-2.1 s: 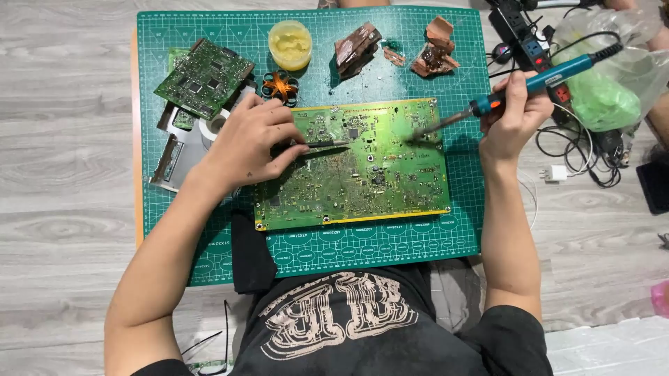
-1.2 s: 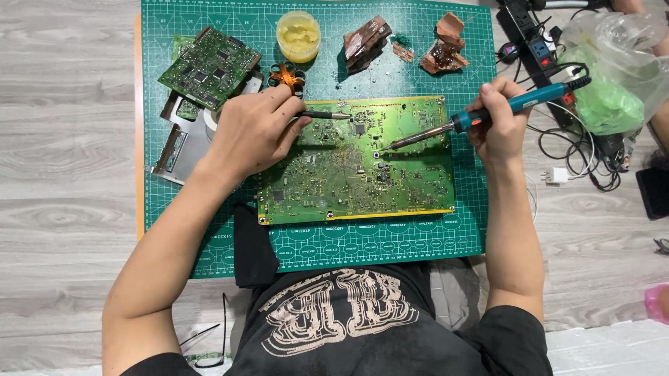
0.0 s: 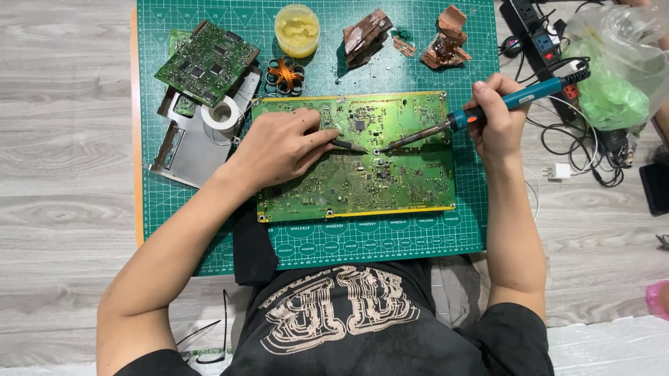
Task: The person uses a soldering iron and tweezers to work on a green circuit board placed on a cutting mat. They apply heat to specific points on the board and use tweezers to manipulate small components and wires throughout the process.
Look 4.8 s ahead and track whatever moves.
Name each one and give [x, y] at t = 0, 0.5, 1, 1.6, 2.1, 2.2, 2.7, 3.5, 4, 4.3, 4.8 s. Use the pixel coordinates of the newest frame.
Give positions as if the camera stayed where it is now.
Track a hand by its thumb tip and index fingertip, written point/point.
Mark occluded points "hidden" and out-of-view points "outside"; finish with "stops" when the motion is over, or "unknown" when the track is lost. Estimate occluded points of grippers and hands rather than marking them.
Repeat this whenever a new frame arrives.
right hand: [479, 80]/[478, 105] [478, 79]/[477, 103] [489, 77]/[486, 101] [479, 78]/[478, 103] [479, 78]/[478, 103] [478, 79]/[478, 103] [480, 79]/[480, 104] [476, 82]/[478, 103] [469, 77]/[469, 101] [466, 74]/[465, 99] [465, 74]/[464, 99]

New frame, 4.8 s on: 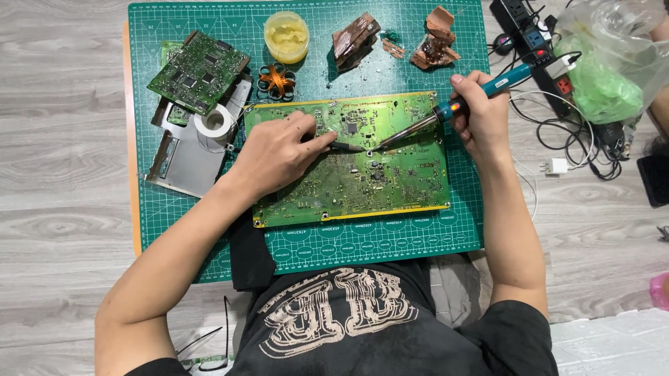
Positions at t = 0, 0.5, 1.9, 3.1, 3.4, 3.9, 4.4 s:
left hand: [325, 145]/[329, 137] [327, 146]/[332, 138] [320, 135]/[333, 133] [307, 133]/[331, 134] [303, 133]/[331, 134] [309, 133]/[334, 135] [311, 133]/[333, 136]

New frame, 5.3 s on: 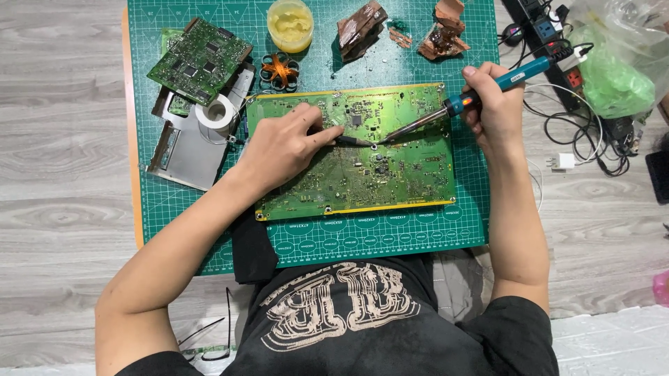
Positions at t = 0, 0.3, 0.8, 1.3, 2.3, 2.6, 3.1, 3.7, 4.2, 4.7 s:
teal soldering iron: [468, 100] [469, 99] [466, 100] [467, 99] [482, 96] [488, 89] [474, 59] [458, 65] [455, 67] [453, 68]
right hand: [466, 68]/[474, 94] [467, 66]/[475, 92] [463, 68]/[473, 93] [466, 66]/[473, 92] [487, 61]/[487, 87] [497, 55]/[492, 76] [480, 61]/[483, 52] [453, 76]/[455, 59] [447, 82]/[452, 70] [444, 82]/[449, 72]

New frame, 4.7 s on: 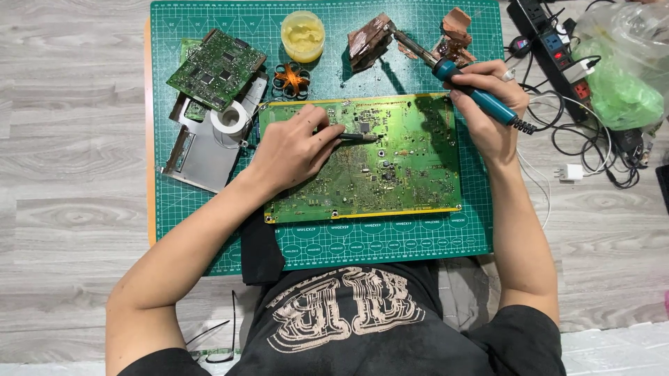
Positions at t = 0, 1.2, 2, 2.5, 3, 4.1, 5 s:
teal soldering iron: [459, 77] [497, 77] [479, 100] [473, 102] stops
black tweezers: [352, 136] [354, 136] [343, 126] [351, 144] stops
right hand: [451, 91]/[455, 81] [521, 61]/[499, 72] [493, 71]/[483, 90] [485, 71]/[474, 95] stops

